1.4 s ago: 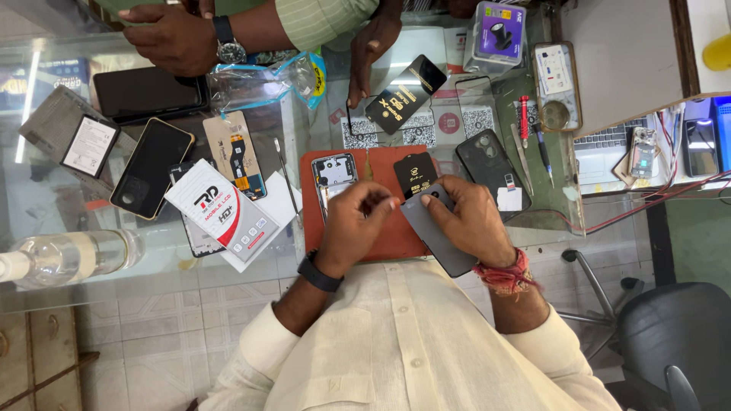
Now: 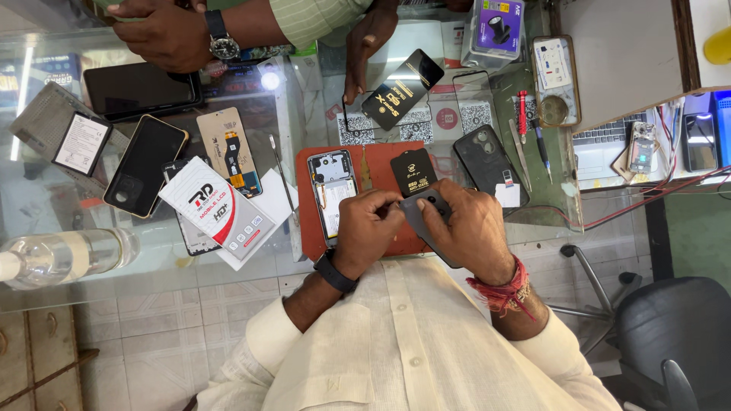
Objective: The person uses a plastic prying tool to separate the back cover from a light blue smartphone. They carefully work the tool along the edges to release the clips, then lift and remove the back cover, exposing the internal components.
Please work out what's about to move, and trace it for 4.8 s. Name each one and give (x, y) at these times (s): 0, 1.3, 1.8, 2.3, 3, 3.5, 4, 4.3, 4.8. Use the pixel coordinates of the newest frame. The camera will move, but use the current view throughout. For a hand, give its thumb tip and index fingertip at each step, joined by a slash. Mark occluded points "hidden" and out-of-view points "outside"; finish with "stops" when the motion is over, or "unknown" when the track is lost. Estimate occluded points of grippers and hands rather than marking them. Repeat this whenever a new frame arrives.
gray phone back cover: (440, 226) (444, 232) (454, 224) (441, 200) (386, 208) stops
left hand: (398, 205)/(403, 200) (402, 206)/(399, 201) (344, 185)/(342, 200) (274, 240)/(269, 234) (247, 262)/(267, 243) (210, 266)/(290, 220) (185, 262)/(299, 235) (195, 266)/(316, 255) (182, 269)/(255, 208)
right hand: (420, 203)/(431, 194) (430, 200)/(437, 196) (447, 185)/(449, 184) (444, 163)/(444, 159) (351, 204)/(350, 188) (313, 233)/(305, 232) (293, 258)/(280, 252) (310, 270)/(304, 265) (568, 211)/(546, 213)

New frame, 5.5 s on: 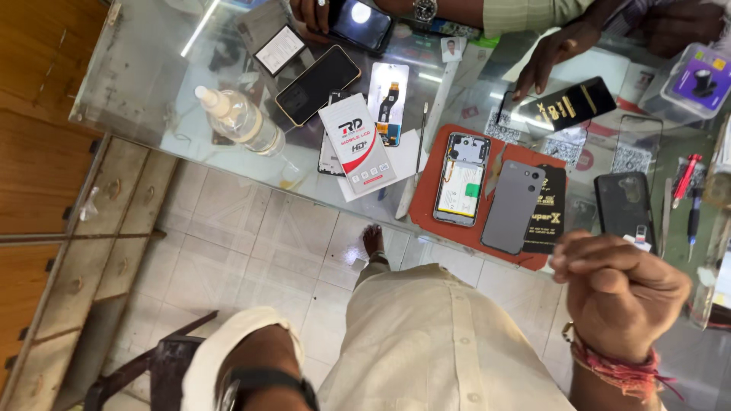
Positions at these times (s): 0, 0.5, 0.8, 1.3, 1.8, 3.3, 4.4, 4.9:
white and red RD mobile LCD packet: (358, 144) (358, 144) (358, 144) (356, 142) (359, 140) (419, 182) (421, 262) (414, 257)
right hand: (606, 274)/(575, 275) (516, 309)/(518, 301) (542, 323)/(537, 314) (492, 295)/(484, 269) (496, 294)/(484, 274) (432, 211)/(438, 205) (455, 259)/(442, 247) (504, 157)/(500, 159)

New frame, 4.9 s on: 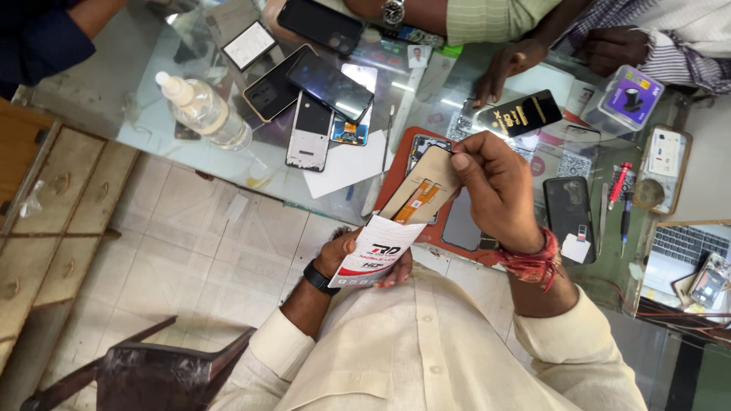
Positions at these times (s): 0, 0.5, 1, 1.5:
white and red RD mobile LCD packet: (375, 251) (395, 238) (516, 219) (415, 242)
left hand: (346, 246)/(421, 238) (375, 215)/(435, 234) (364, 228)/(387, 241) (379, 265)/(379, 235)
right hand: (457, 156)/(454, 158) (437, 202)/(431, 194) (558, 197)/(560, 186) (444, 214)/(451, 197)

